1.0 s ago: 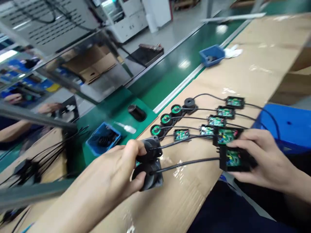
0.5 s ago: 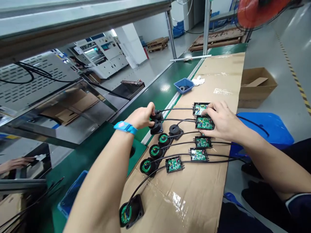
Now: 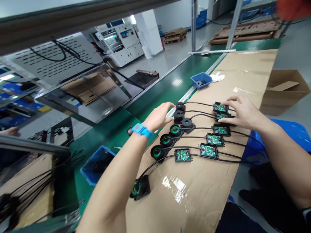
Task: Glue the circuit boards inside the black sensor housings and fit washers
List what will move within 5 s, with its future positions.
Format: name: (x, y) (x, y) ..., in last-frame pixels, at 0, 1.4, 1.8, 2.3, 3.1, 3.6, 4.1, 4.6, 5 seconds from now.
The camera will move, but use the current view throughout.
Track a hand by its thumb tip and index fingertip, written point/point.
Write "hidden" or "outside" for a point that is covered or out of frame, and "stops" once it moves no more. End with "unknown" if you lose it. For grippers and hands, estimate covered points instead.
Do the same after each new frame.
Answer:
black sensor housing with cabled circuit box: hidden outside outside outside (139, 225) (137, 231) stops
white glue bottle with long nozzle: (129, 153) (129, 153) (129, 153) (129, 153) (129, 153) (129, 153) (129, 152) (126, 151) (146, 171)
left hand: (173, 120)/(174, 110) outside outside outside outside (89, 188)/(87, 184) (99, 166)/(93, 168) (105, 172)/(98, 170) (103, 167)/(97, 167)

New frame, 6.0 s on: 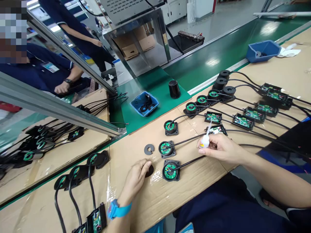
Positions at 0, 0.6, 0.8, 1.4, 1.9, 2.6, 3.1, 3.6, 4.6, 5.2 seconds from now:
black sensor housing with cabled circuit box: (171, 171) (171, 171) (171, 176) (175, 177) (176, 178) (177, 177) (176, 176) (175, 178) (175, 167) (175, 167)
black sensor housing with cabled circuit box: (167, 149) (167, 149) (167, 149) (167, 149) (167, 149) (167, 149) (167, 149) (167, 149) (163, 151) (163, 155)
white glue bottle with long nozzle: (206, 140) (198, 147) (194, 139) (196, 139) (198, 159) (196, 161) (196, 161) (195, 166) (182, 126) (181, 138)
dark slotted washer: (149, 170) (150, 162) (150, 162) (150, 162) (150, 162) (150, 162) (150, 162) (150, 162) hidden hidden
left hand: (152, 160)/(148, 169) (177, 176)/(165, 164) (178, 176)/(164, 167) (181, 174)/(170, 171) (181, 175)/(172, 174) (179, 175)/(173, 174) (183, 176)/(172, 170) (182, 180)/(170, 171) (169, 152)/(161, 143) (166, 155)/(160, 145)
right hand: (198, 152)/(201, 152) (198, 145)/(195, 147) (194, 138)/(194, 138) (194, 137)/(194, 141) (183, 172)/(195, 161) (181, 176)/(196, 164) (180, 175)/(196, 164) (180, 178)/(193, 168) (175, 120)/(181, 127) (165, 144)/(177, 139)

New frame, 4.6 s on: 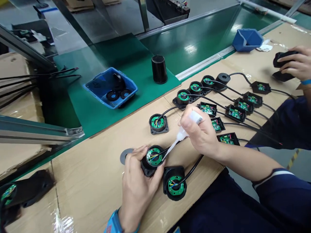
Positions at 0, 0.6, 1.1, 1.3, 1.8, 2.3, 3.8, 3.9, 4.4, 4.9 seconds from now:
black sensor housing with cabled circuit box: (175, 184) (175, 184) (175, 184) (175, 184) (175, 184) (175, 184) (181, 185) (182, 188) (181, 184) (181, 181)
black sensor housing with cabled circuit box: (153, 159) (154, 166) (154, 167) (154, 168) (155, 171) (155, 168) (160, 153) stops
white glue bottle with long nozzle: (188, 127) (187, 145) (185, 147) (193, 143) (186, 149) (192, 137) (148, 86) stops
dark slotted washer: hidden hidden hidden hidden hidden hidden (178, 172) (176, 175) (165, 188) (182, 186)
left hand: (162, 159)/(149, 149) (158, 165)/(150, 154) (160, 167)/(149, 154) (160, 168)/(150, 154) (159, 170)/(152, 155) (160, 169)/(152, 154) (182, 185)/(174, 161) (181, 183)/(171, 161) (172, 193)/(156, 174) (185, 193)/(182, 173)
right hand: (180, 118)/(185, 127) (166, 162)/(182, 148) (164, 164)/(183, 150) (177, 157)/(186, 146) (163, 163)/(182, 151) (175, 145)/(185, 137) (197, 179)/(193, 166) (195, 176)/(193, 168) (197, 178)/(196, 173) (197, 176)/(194, 171)

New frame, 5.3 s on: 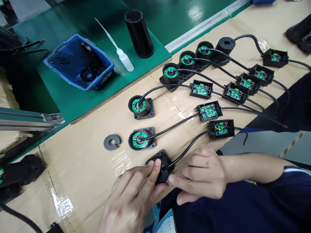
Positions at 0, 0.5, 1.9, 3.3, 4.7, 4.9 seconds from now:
dark slotted washer: (112, 142) (112, 142) (112, 142) (111, 143) (139, 139) (139, 141)
left hand: (160, 184)/(161, 163) (165, 181)/(161, 162) (161, 160)/(156, 155) (117, 149)/(109, 127) (140, 150)/(145, 126) (140, 152)/(148, 130)
right hand: (175, 199)/(172, 174) (168, 187)/(169, 175) (167, 188)/(169, 174) (176, 192)/(166, 182) (169, 188)/(157, 168) (142, 166)/(143, 141)

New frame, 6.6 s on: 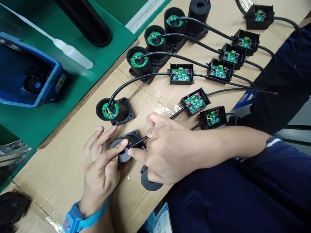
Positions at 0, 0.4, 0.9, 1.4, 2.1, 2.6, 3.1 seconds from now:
black sensor housing with cabled circuit box: (151, 179) (151, 179) (151, 179) (151, 179) (167, 162) (160, 166) (154, 166)
dark slotted washer: (152, 181) (152, 181) (152, 181) (152, 181) (152, 181) (152, 181) (153, 171)
left hand: (113, 154)/(130, 145) (115, 153)/(128, 145) (114, 153)/(127, 145) (129, 160)/(127, 161) (159, 171)/(132, 155) (142, 169)/(135, 152) (147, 168)/(133, 153)
right hand: (138, 166)/(137, 149) (137, 185)/(132, 153) (140, 179)/(127, 150) (147, 175)/(131, 152) (212, 157)/(204, 144) (204, 168)/(202, 159) (176, 169)/(170, 168)

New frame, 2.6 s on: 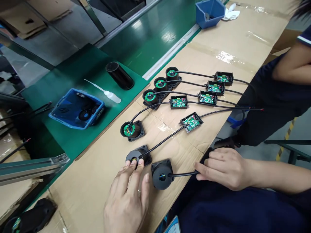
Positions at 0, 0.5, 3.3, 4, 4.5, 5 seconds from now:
black sensor housing with cabled circuit box: (162, 175) (157, 174) (150, 178) stops
black sensor housing with cabled circuit box: (138, 157) (134, 159) (132, 156) (127, 164) (128, 163) (132, 159)
dark slotted washer: (162, 177) (156, 179) (149, 181) stops
dark slotted washer: (135, 159) (132, 161) (130, 158) (126, 162) (127, 162) (129, 161)
left hand: (148, 175)/(143, 160) (151, 174)/(142, 161) (139, 176)/(137, 162) (137, 166)/(124, 156) (140, 166)/(127, 159) (145, 183)/(124, 159)
right hand: (197, 174)/(195, 166) (173, 174)/(168, 172) (165, 184)/(169, 176) (131, 159)/(135, 160) (141, 160)/(134, 156) (201, 150)/(187, 122)

